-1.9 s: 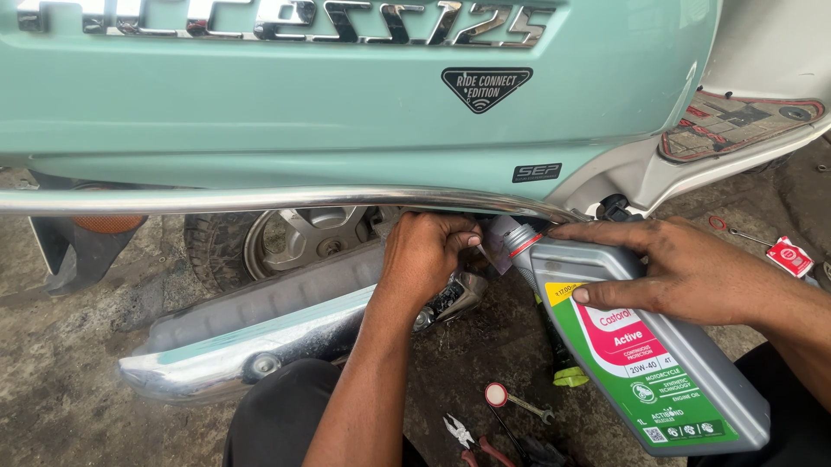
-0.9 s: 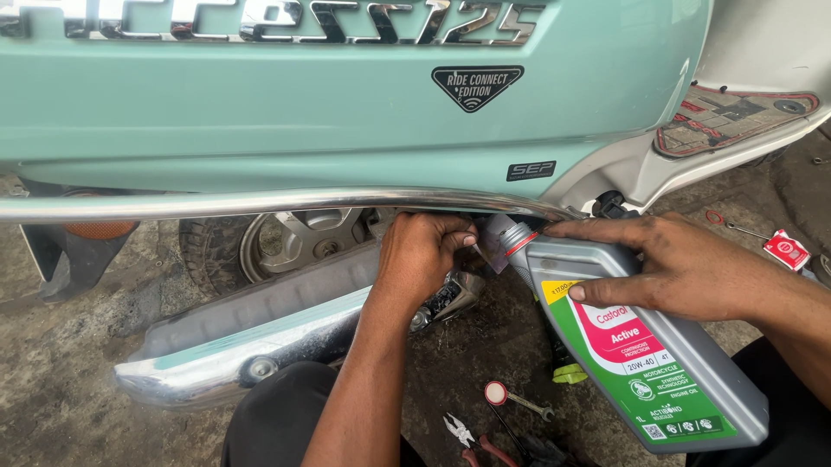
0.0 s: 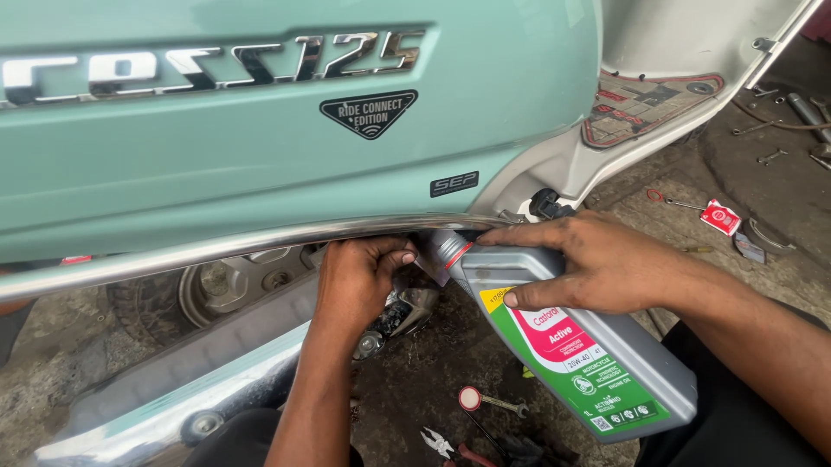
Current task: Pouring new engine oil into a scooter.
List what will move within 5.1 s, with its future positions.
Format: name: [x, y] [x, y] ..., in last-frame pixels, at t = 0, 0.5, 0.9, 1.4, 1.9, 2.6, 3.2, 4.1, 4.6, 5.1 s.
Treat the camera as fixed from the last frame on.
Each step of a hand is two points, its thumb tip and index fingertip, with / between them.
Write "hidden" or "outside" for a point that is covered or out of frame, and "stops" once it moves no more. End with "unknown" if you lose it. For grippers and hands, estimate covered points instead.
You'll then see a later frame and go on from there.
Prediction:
right hand: [509, 307]/[479, 242] [507, 307]/[481, 241] [507, 306]/[477, 242] [511, 306]/[478, 243] [510, 305]/[479, 244] [512, 304]/[481, 243] [512, 307]/[494, 243] stops

